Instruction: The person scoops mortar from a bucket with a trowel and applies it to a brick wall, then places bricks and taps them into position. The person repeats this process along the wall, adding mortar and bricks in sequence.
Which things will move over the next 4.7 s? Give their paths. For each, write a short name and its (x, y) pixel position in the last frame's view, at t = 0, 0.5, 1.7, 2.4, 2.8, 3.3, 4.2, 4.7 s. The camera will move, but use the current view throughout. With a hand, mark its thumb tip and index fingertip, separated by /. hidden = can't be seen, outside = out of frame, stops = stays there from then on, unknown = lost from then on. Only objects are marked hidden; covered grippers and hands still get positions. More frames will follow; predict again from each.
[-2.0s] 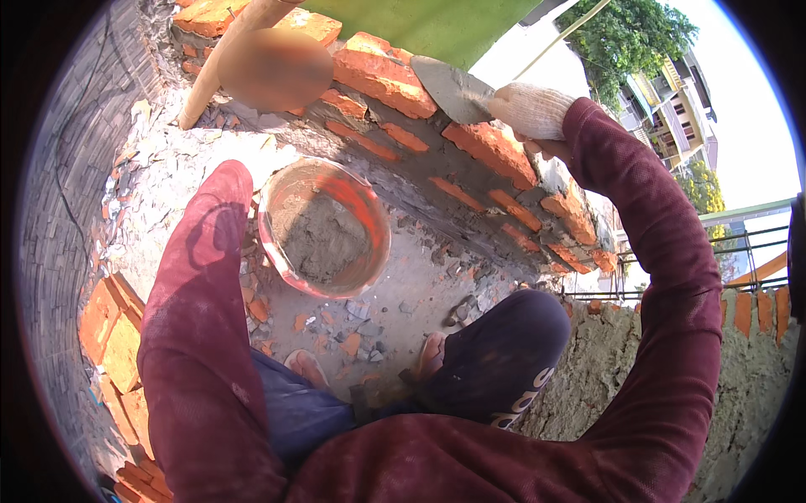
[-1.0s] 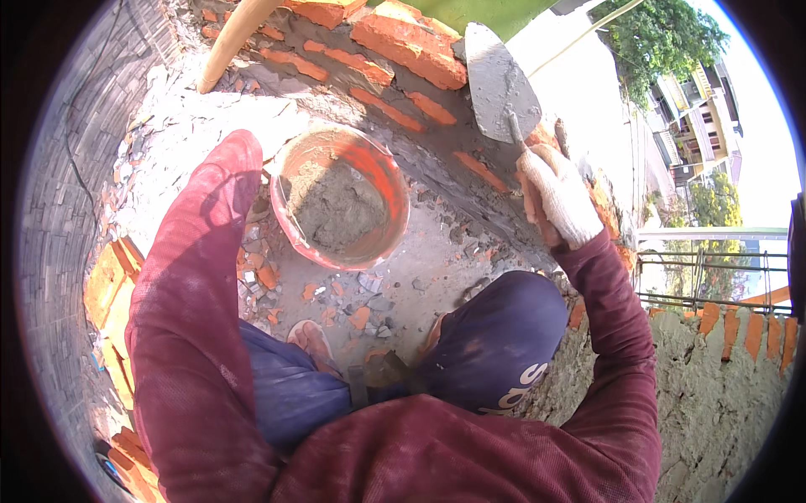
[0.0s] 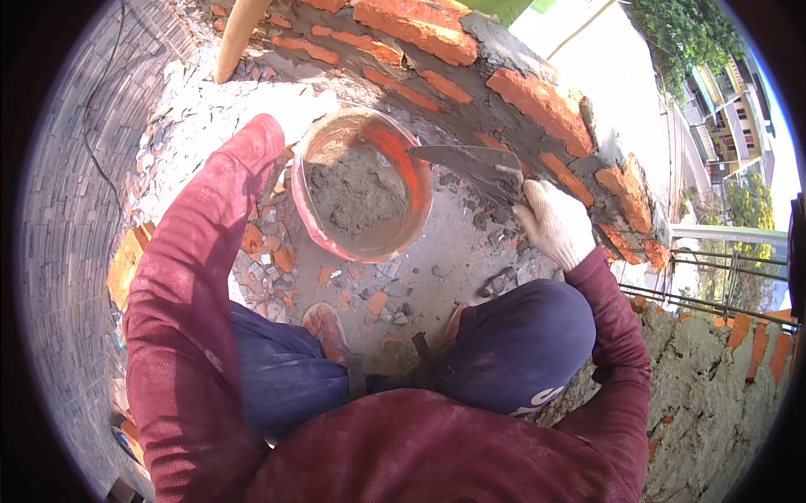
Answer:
metal masonry trowel: (476, 167) (423, 182) (410, 244) (501, 131) (533, 101) (521, 95) (532, 127) (557, 52)
orange mortar bucket: (361, 185) (381, 188) (388, 192) (356, 184) (349, 183) stops
left hand: (322, 112)/(321, 99) (383, 98)/(378, 100) (402, 95)/(387, 105) (319, 103)/(312, 99) (305, 106)/(300, 104) (317, 99)/(308, 96) (318, 98)/(308, 95) (306, 98)/(301, 89)
right hand: (520, 209)/(529, 193) (497, 198)/(490, 182) (471, 261)/(473, 252) (521, 204)/(513, 203) (596, 162)/(570, 167) (567, 164)/(529, 164) (543, 202)/(555, 184) (593, 101)/(601, 101)

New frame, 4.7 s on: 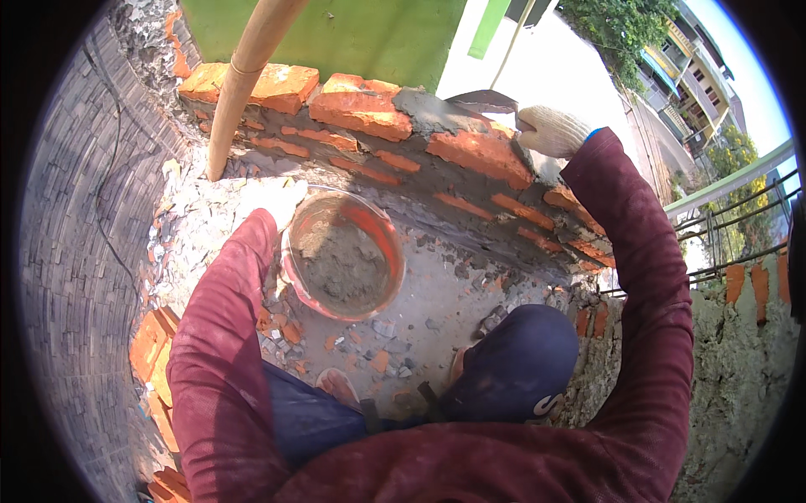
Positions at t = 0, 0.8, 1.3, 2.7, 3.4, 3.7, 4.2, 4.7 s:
metal masonry trowel: (482, 102) (378, 227) (374, 223) (376, 280) (409, 153) (355, 44) (349, 58) (375, 49)
orange mortar bucket: (343, 255) (368, 258) (367, 264) (354, 265) (351, 268) (351, 268) (358, 265) (359, 265)
left hand: (293, 191)/(287, 183) (340, 180)/(338, 199) (336, 203)/(333, 198) (307, 240)/(306, 232) (284, 246)/(296, 248) (294, 257)/(291, 253) (285, 234)/(306, 232) (288, 237)/(312, 235)
right hand: (524, 134)/(533, 131) (435, 254)/(432, 235) (433, 257)/(429, 243) (441, 317)/(436, 311) (477, 207)/(472, 203) (407, 85)/(413, 80) (391, 82)/(405, 75) (416, 67)/(437, 62)

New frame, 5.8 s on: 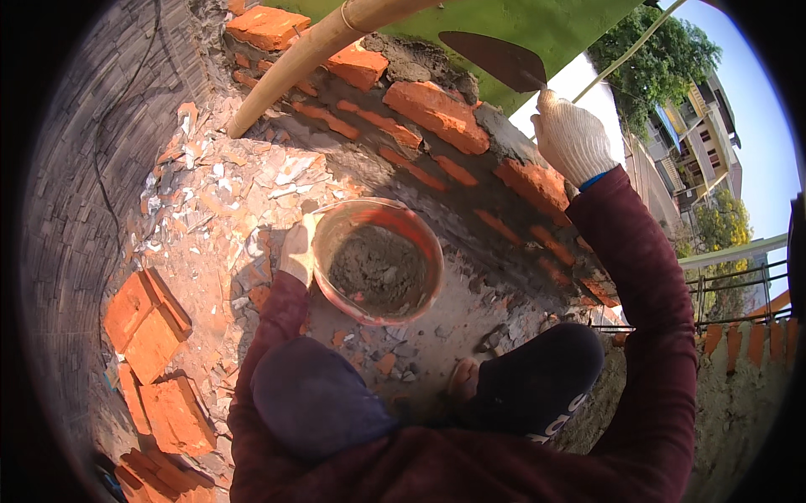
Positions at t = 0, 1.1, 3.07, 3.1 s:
metal masonry trowel: (499, 60) (488, 57) (447, 109) (453, 113)
left hand: (316, 233)/(316, 233) (309, 228)/(313, 235) (302, 216)/(330, 216) (299, 217)/(327, 216)
right hand: (534, 121)/(546, 107) (528, 107)/(540, 98) (492, 110)/(509, 128) (503, 111)/(519, 126)

